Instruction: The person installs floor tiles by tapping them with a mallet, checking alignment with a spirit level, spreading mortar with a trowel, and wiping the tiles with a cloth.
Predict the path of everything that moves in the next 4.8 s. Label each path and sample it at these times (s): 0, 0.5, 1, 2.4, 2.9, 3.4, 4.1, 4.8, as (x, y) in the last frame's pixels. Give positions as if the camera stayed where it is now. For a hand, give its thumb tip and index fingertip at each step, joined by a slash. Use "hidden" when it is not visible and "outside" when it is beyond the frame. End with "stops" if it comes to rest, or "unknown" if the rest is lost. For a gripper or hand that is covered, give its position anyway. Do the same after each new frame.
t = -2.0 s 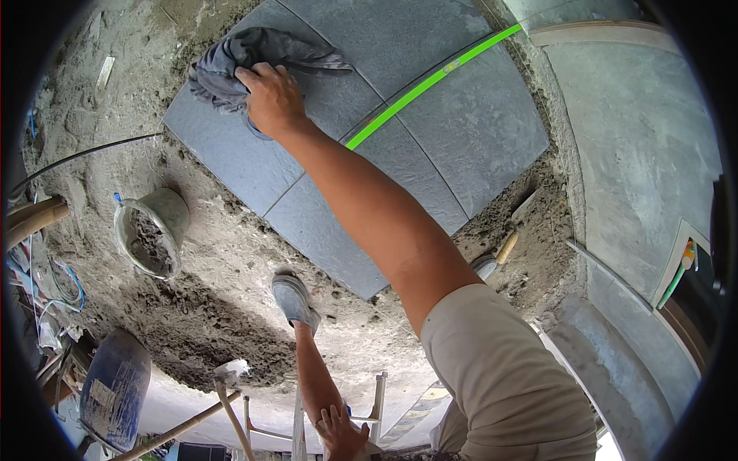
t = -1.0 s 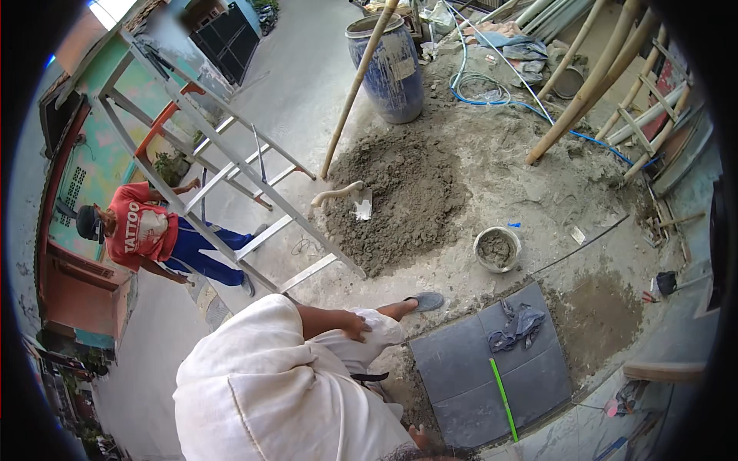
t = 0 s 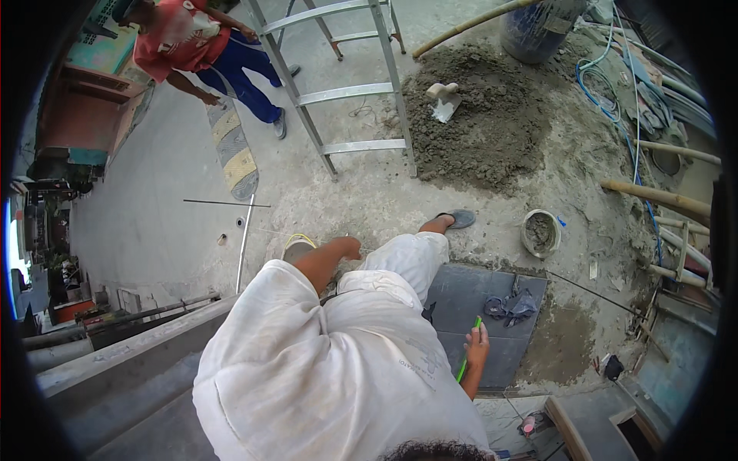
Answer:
left hand: (359, 262)/(351, 257) (415, 214)/(408, 207) (495, 154)/(488, 147) (504, 121)/(492, 126) (553, 134)/(544, 134) (590, 176)/(583, 172) (553, 143)/(549, 144) (619, 166)/(615, 155)
right hand: (471, 327)/(474, 324) (577, 250)/(579, 251) (560, 315)/(559, 313) (538, 101)/(534, 100) (600, 115)/(597, 114) (620, 170)/(620, 169) (570, 283)/(566, 284) (648, 267)/(645, 269)

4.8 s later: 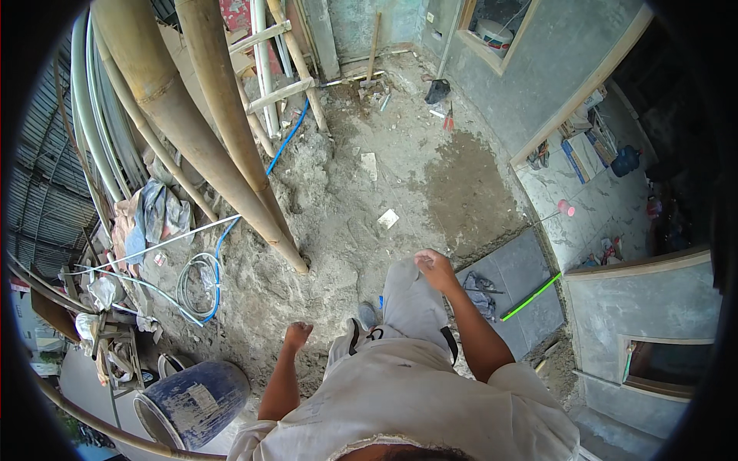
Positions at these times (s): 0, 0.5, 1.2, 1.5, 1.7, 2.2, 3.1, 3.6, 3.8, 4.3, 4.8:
left hand: (312, 326)/(305, 335) (311, 301)/(307, 290) (385, 183)/(373, 181) (387, 154)/(379, 155) (397, 122)/(391, 124) (416, 73)/(414, 74) (493, 69)/(491, 65) (492, 69)/(493, 66) (491, 65)/(489, 68) (426, 87)/(427, 88) (483, 111)/(484, 115)
right hand: (416, 261)/(416, 257) (471, 234)/(471, 234) (520, 193)/(520, 196) (536, 102)/(540, 100) (559, 58)/(567, 53) (549, 29)/(557, 17) (545, 24)/(558, 16) (538, 24)/(552, 16) (540, 28)/(553, 27) (493, 75)/(502, 82) (476, 196)/(470, 212)

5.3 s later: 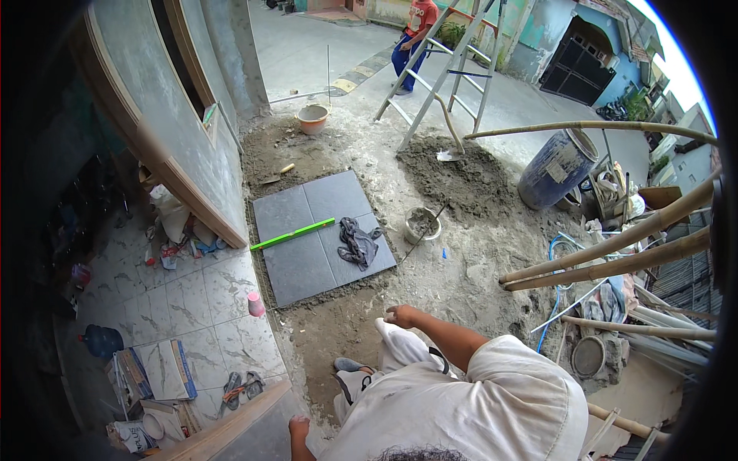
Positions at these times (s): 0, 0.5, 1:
left hand: (308, 417)/(304, 415) (316, 365)/(309, 364) (324, 361)/(321, 361)
right hand: (383, 321)/(387, 310) (394, 300)/(401, 295) (346, 241)/(352, 237)

